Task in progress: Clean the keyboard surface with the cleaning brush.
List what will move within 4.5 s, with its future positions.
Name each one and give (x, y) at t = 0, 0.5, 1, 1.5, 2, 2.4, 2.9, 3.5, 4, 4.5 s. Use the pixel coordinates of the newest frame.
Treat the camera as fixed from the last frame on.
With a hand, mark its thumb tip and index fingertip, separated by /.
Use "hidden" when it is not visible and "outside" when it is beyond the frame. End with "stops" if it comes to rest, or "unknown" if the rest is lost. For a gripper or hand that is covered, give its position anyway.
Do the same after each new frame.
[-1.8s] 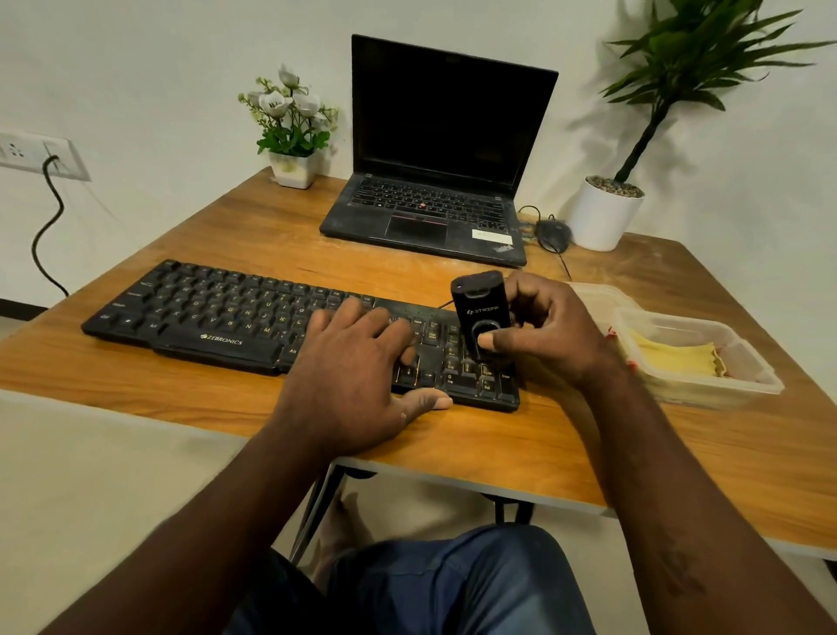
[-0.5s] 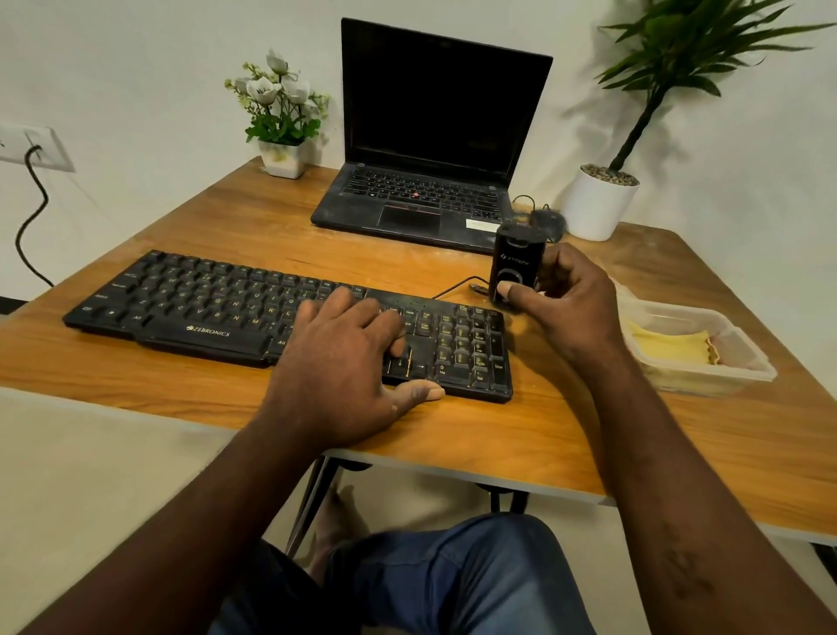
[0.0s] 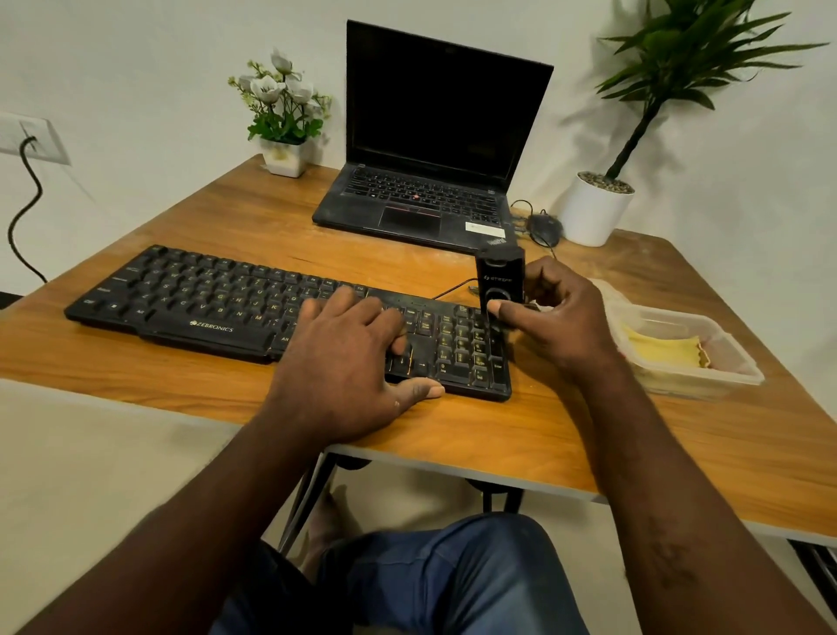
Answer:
black cleaning brush: (501, 284) (499, 326) (532, 295) (528, 288) (530, 318) (524, 319) (520, 348) (445, 290) (480, 303) (514, 294)
right hand: (494, 309)/(508, 288) (502, 344)/(508, 325) (524, 315)/(536, 300) (516, 297)/(533, 283) (516, 323)/(530, 304) (513, 333)/(526, 312) (509, 369)/(522, 334) (438, 315)/(453, 277) (471, 334)/(491, 303) (505, 328)/(518, 291)

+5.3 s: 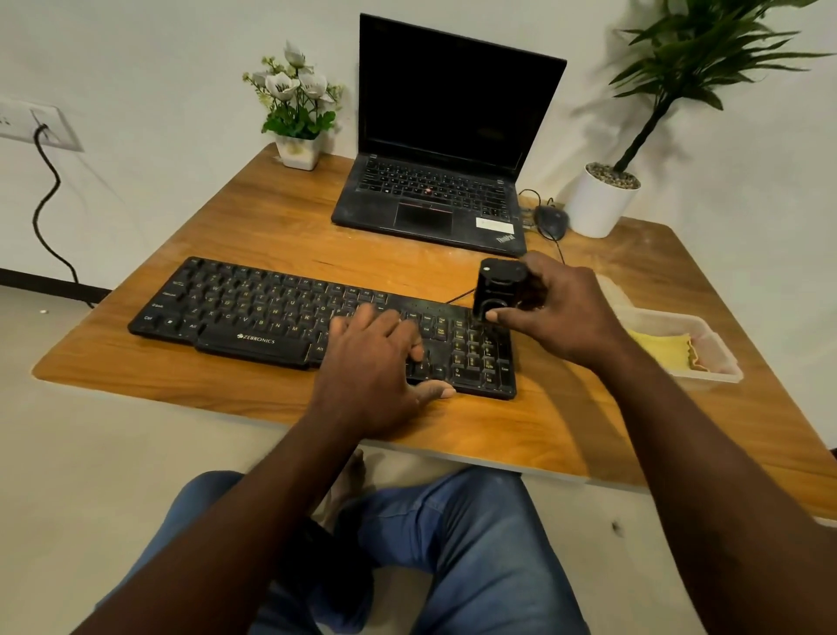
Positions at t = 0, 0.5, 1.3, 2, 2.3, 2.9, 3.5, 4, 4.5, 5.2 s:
black cleaning brush: (498, 288) (503, 331) (536, 328) (515, 330) (499, 340) (523, 351) (534, 353) (452, 367) (522, 362) (411, 355)
left hand: (456, 384)/(417, 356) (456, 383)/(417, 355) (456, 383)/(415, 354) (456, 382)/(416, 353) (455, 384)/(415, 354) (456, 384)/(416, 355) (457, 384)/(416, 353) (435, 377)/(415, 339) (438, 378)/(420, 345) (304, 364)/(271, 318)
right hand: (494, 318)/(501, 277) (497, 357)/(512, 327) (530, 357)/(540, 322) (508, 358)/(521, 322) (497, 364)/(506, 328) (514, 381)/(524, 344) (526, 387)/(538, 351) (458, 400)/(462, 361) (505, 388)/(526, 363) (399, 376)/(422, 339)

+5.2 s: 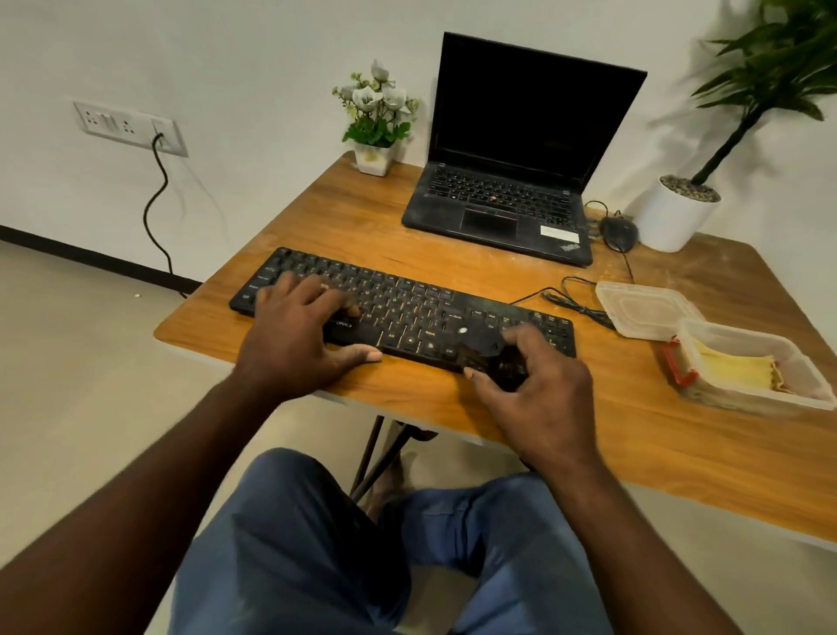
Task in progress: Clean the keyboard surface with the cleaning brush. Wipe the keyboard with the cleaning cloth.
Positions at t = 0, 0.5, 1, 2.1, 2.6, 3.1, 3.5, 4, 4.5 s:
black cleaning brush: (483, 351) (458, 335) (418, 298) (656, 395) (671, 401) (668, 411) (678, 427) (680, 427) (695, 427)
left hand: (380, 352)/(350, 308) (381, 351)/(350, 312) (381, 349)/(349, 314) (523, 404)/(506, 352) (524, 398)/(504, 350) (524, 389)/(503, 349) (527, 390)/(501, 351) (548, 390)/(526, 353) (581, 379)/(548, 358)
right hand: (469, 370)/(494, 336) (461, 358)/(467, 321) (411, 324)/(426, 292) (650, 397)/(688, 344) (670, 395)/(690, 358) (663, 400)/(693, 382) (678, 406)/(699, 410) (717, 397)/(718, 417) (759, 399)/(755, 410)

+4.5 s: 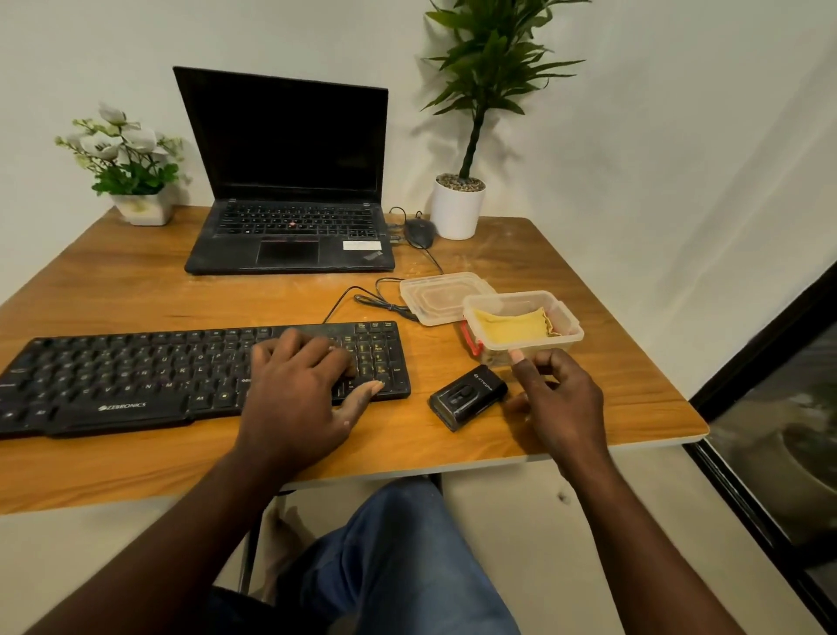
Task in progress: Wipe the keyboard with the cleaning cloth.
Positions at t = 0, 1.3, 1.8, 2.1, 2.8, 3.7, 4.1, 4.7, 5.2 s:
yellow cleaning cloth: (513, 326) (510, 308) (357, 303) (130, 374) outside outside (9, 342) outside outside
left hand: (374, 384)/(346, 372) (498, 292)/(490, 285) (347, 295)/(345, 327) (93, 348)/(97, 391) outside outside outside outside outside
right hand: (516, 351)/(518, 361) (528, 296)/(530, 289) (357, 256)/(350, 244) (77, 345)/(69, 307) (9, 340)/outside (3, 309)/outside (31, 329)/(3, 329) outside outside

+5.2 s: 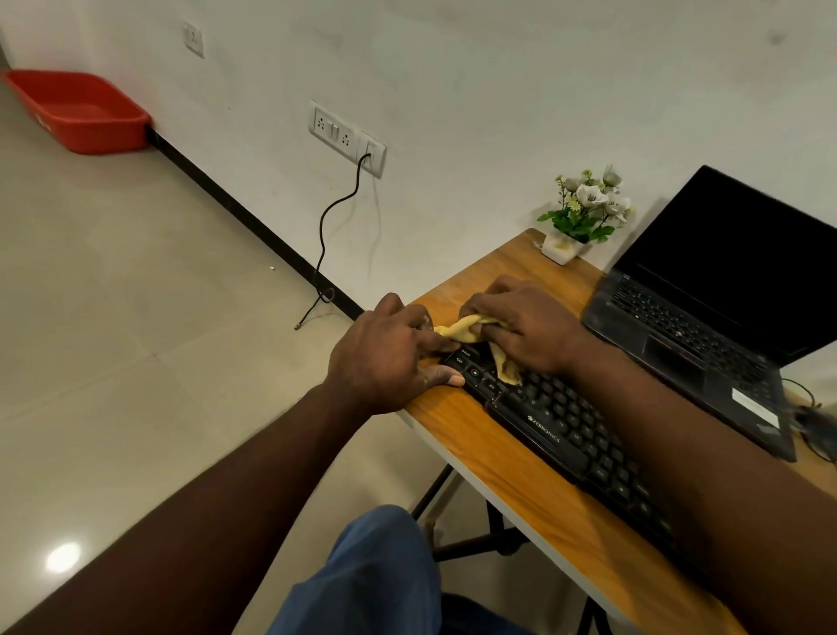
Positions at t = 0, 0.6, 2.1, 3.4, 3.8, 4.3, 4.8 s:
yellow cleaning cloth: (479, 335) (506, 312) (575, 357) (711, 449) (688, 437) (675, 439) (694, 447)
left hand: (464, 372)/(453, 335) (489, 398)/(473, 315) (496, 413)/(480, 316) (638, 507)/(608, 419) (626, 495)/(607, 423) (675, 533)/(649, 456) (671, 531)/(645, 456)
right hand: (475, 324)/(458, 314) (511, 305)/(508, 316) (585, 367)/(575, 361) (725, 461)/(711, 450) (701, 453)/(683, 432) (693, 457)/(676, 430) (710, 467)/(696, 449)

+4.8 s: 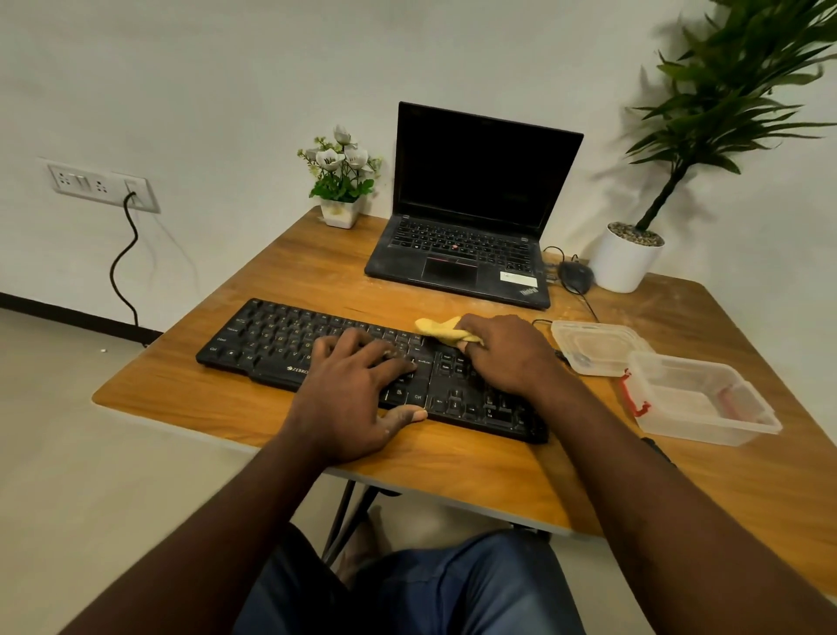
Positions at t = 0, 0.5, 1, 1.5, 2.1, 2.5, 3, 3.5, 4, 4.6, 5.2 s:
yellow cleaning cloth: (447, 331) (430, 337) (438, 341) (468, 343) (477, 349) (482, 349) (477, 339) (522, 349) (527, 405) (519, 422) (459, 416)
left hand: (425, 404)/(409, 357) (452, 418)/(441, 374) (447, 416)/(434, 374) (446, 416)/(434, 373) (445, 415)/(431, 375) (445, 416)/(430, 376) (449, 416)/(428, 373) (448, 416)/(427, 371) (447, 416)/(425, 372) (447, 419)/(427, 373) (429, 417)/(431, 374)
right hand: (461, 341)/(452, 333) (444, 348)/(429, 343) (458, 357)/(438, 340) (485, 355)/(469, 342) (499, 363)/(481, 346) (505, 359)/(487, 349) (491, 341)/(479, 341) (532, 363)/(527, 357) (537, 435)/(537, 400) (514, 493)/(523, 435) (472, 476)/(463, 427)

